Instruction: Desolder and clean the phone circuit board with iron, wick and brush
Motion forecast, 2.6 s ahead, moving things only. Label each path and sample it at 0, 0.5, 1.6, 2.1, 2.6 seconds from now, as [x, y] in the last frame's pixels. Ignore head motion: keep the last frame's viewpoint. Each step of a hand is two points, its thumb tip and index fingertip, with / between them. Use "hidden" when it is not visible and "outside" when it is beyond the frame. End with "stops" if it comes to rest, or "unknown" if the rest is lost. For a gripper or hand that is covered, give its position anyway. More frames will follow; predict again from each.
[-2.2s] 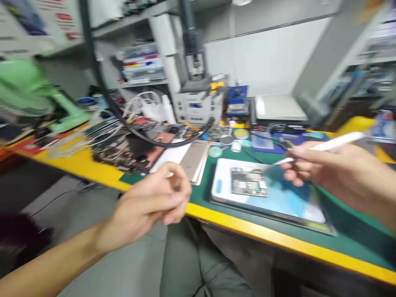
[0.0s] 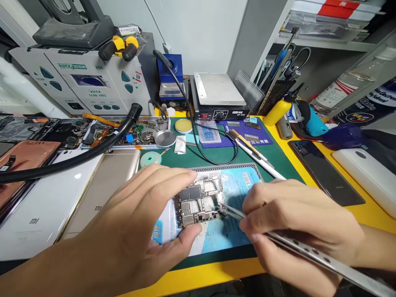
metal tweezers: [297, 247] [292, 253] [296, 246] [290, 257] [287, 258]
left hand: [190, 213]/[195, 177] [187, 214]/[200, 177] [188, 213]/[196, 179] [186, 212]/[200, 186] [186, 209]/[195, 182]
right hand: [254, 230]/[249, 243] [248, 242]/[243, 254] [240, 234]/[234, 242] [245, 240]/[233, 250] [245, 234]/[232, 240]

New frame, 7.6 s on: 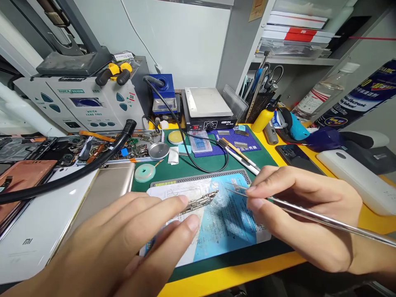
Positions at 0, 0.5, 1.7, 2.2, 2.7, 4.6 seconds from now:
metal tweezers: [309, 214] [281, 205] [272, 203] [269, 197] [296, 230] [311, 174]
right hand: [243, 200]/[251, 204] [229, 229]/[239, 225] [219, 217]/[224, 225] [219, 212]/[225, 216] [231, 230]/[232, 242] [245, 172]/[247, 179]

